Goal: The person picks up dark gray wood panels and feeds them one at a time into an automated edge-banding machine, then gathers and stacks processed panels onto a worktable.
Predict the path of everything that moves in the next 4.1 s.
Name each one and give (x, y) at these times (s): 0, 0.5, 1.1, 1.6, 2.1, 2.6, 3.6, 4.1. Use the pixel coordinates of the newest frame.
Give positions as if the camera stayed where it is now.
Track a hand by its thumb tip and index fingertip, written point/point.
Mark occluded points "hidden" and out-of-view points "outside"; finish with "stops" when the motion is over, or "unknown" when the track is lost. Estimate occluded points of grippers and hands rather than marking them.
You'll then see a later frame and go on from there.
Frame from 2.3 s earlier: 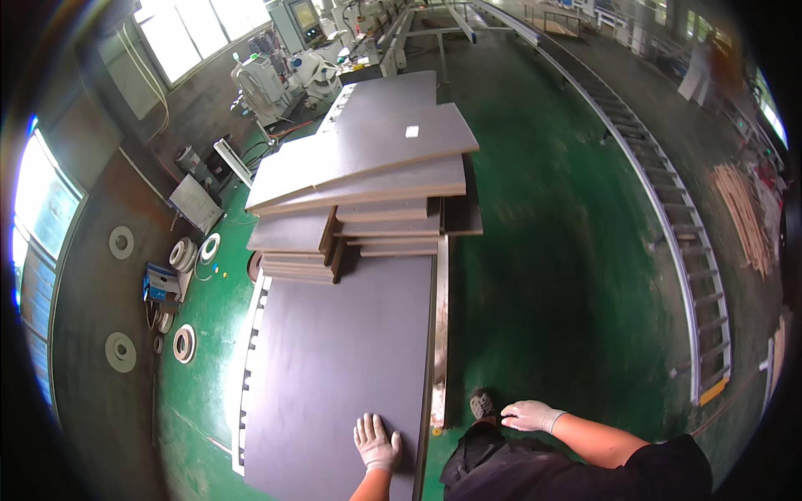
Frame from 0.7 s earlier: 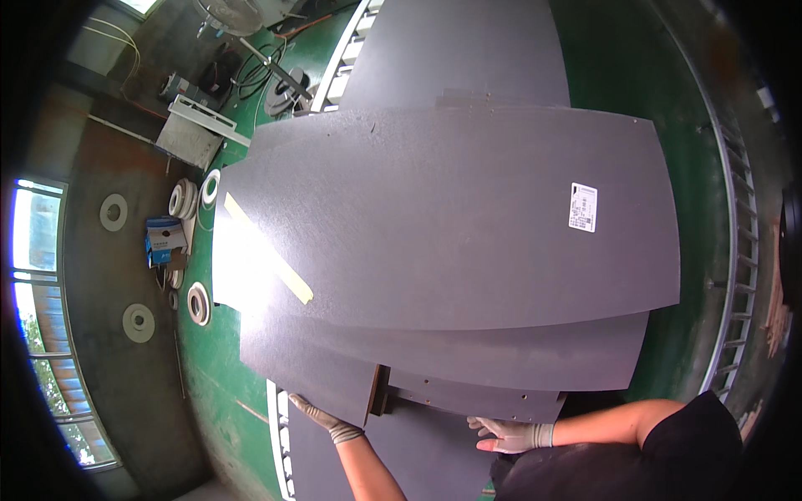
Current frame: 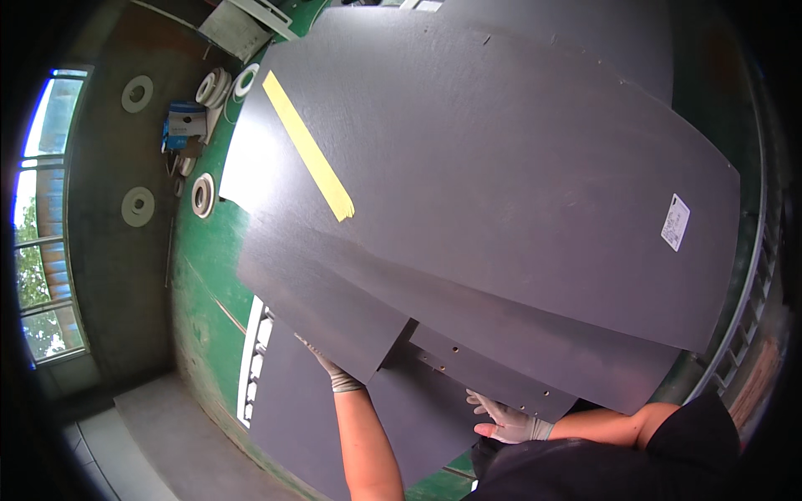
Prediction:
left hand: (306, 328)/(319, 303) (328, 313)/(317, 296) (345, 308)/(351, 286) (372, 298)/(366, 281) (392, 268)/(387, 254) (453, 191)/(439, 176) (426, 122)/(390, 117) (441, 290)/(413, 283)
right hand: (476, 429)/(472, 386) (471, 414)/(467, 389) (465, 417)/(456, 389) (469, 407)/(460, 383) (492, 394)/(482, 367) (547, 330)/(540, 304) (542, 253)/(538, 236) (630, 327)/(625, 315)

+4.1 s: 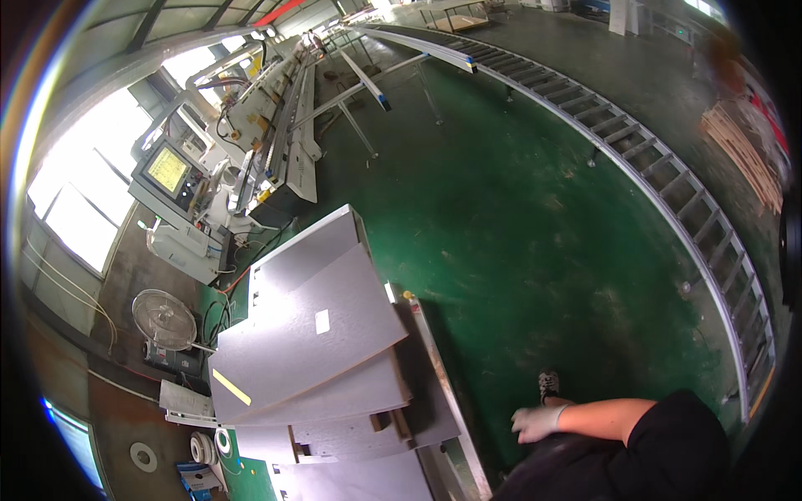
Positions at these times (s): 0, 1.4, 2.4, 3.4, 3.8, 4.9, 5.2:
long dark gray panel with yellow tape: (298, 336) (294, 343) (348, 311) (352, 324) (328, 272) (314, 161) (304, 157)
left hand: outside (379, 298)/(387, 283) (473, 228)/(473, 243) (573, 282)/(570, 294) (544, 281)/(548, 293) (254, 238)/(257, 244) (253, 201)/(259, 213)
right hand: (525, 437)/(519, 431) (517, 189)/(521, 187) (318, 244)/(325, 244) (270, 310)/(276, 311) (282, 257)/(291, 263) (371, 109)/(380, 121) (393, 108)/(405, 119)

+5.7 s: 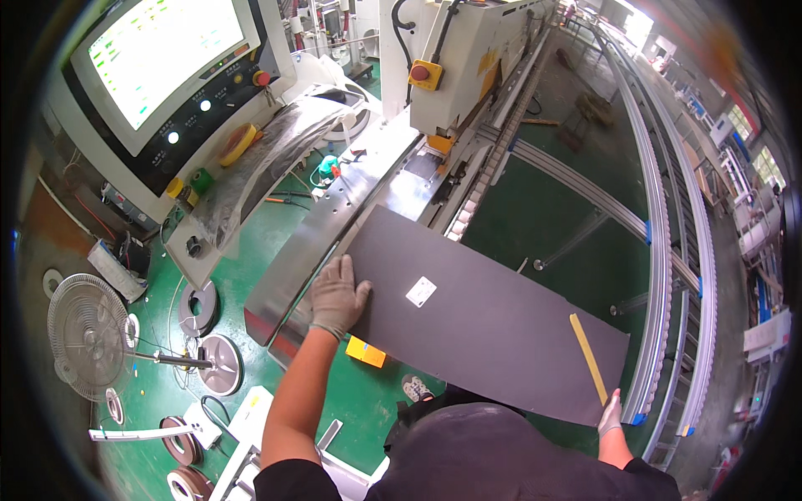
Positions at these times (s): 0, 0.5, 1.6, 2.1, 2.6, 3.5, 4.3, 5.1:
long dark gray panel with yellow tape: (482, 319) (477, 282) (531, 182) (549, 157) hidden hidden hidden hidden
left hand: (366, 283)/(346, 265) (430, 344)/(420, 305) (485, 217)/(480, 185) (460, 257)/(447, 234) (396, 391)/(380, 389) outside outside outside
right hand: (620, 389)/(611, 396) (630, 376)/(623, 386) (640, 283)/(632, 291) (628, 256)/(615, 264) (420, 292)/(418, 283) (403, 256)/(410, 250) (399, 293)/(406, 286) (259, 497)/(257, 487)

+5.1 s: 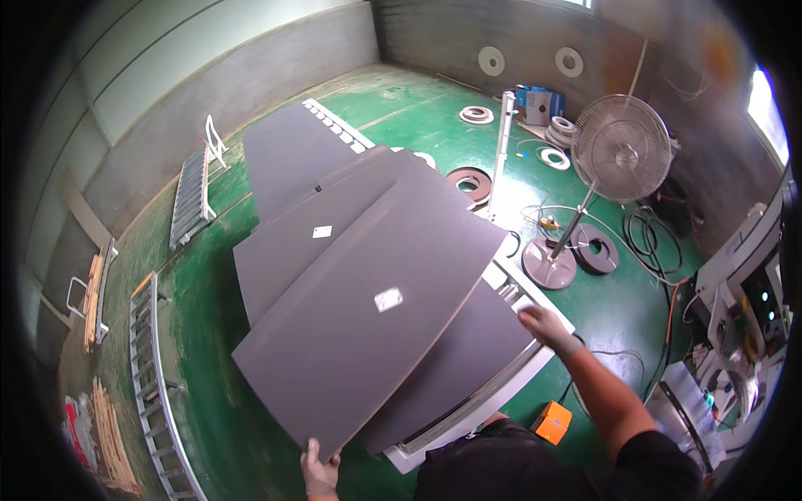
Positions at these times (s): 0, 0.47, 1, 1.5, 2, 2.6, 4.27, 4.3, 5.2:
wide dark gray panel with white label: (370, 301) (376, 345) (532, 358) (631, 449) outside outside hidden hidden hidden
left hand: (307, 439)/(318, 434) (270, 465)/(274, 463) (275, 369)/(282, 362) (530, 312)/(520, 321) (652, 404)/(638, 393) (650, 421)/(663, 408) (671, 466)/(680, 456) (665, 469)/(676, 457) (355, 336)/(359, 335)
right hand: (521, 317)/(522, 313) (493, 276)/(499, 290) (633, 389)/(615, 394) outside outside outside outside outside (654, 473)/(655, 474)

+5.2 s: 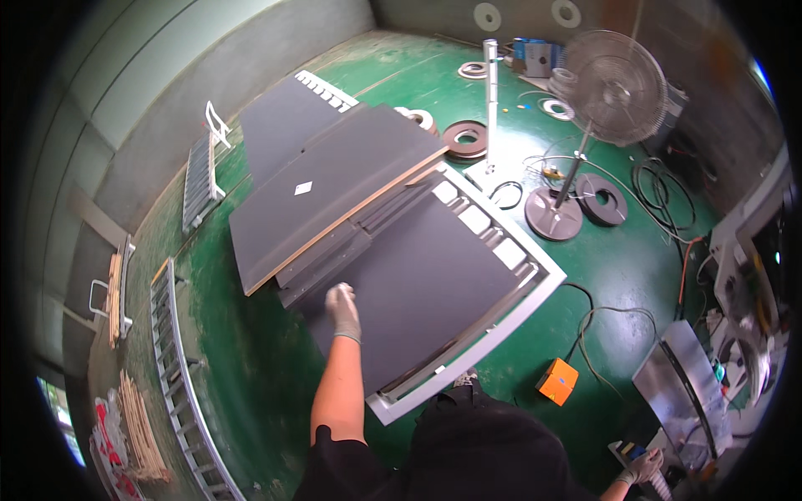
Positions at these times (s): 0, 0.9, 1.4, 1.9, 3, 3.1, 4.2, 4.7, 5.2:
wide dark gray panel with white label: (328, 188) (328, 202) (324, 266) (338, 293) (604, 414) (610, 439) (617, 481) (634, 488) outside
left hand: (342, 286)/(346, 286) (270, 327)/(267, 317) (247, 377)/(258, 378) (244, 394)/(257, 396) (534, 252)/(525, 257) (581, 275)/(562, 276) (635, 384)/(654, 369) (651, 391)/(669, 373) (671, 422)/(688, 405)
right hand: (657, 448)/(659, 450) (532, 342)/(535, 342) (461, 217)/(465, 212) (477, 252)/(479, 259) outside outside outside outside outside

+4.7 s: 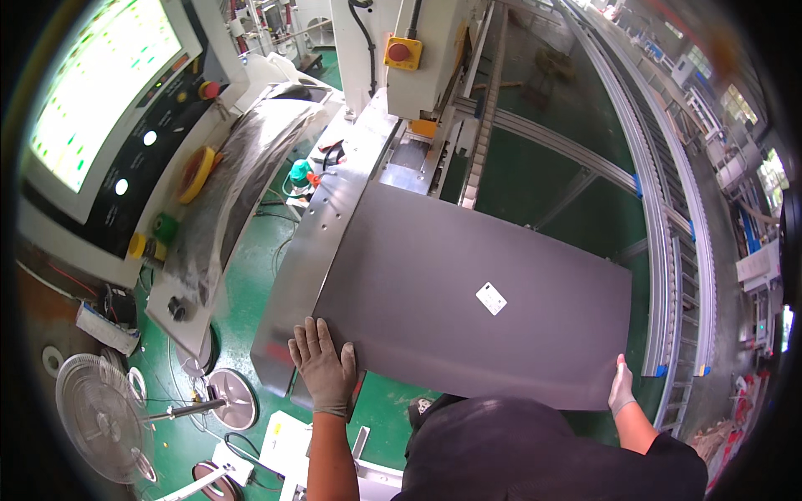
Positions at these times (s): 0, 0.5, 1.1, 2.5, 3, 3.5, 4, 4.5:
wide dark gray panel with white label: (476, 301) (487, 235) (497, 175) hidden hidden hidden hidden hidden
left hand: (347, 347)/(317, 322) (373, 267)/(344, 243) (393, 190)/(359, 171) outside outside outside outside outside
right hand: (621, 354)/(614, 359) (629, 295)/(624, 304) (625, 240)/(622, 250) (409, 303)/(410, 296) (405, 290)/(409, 284) (366, 474)/(365, 463) outside (277, 450)/(286, 456)

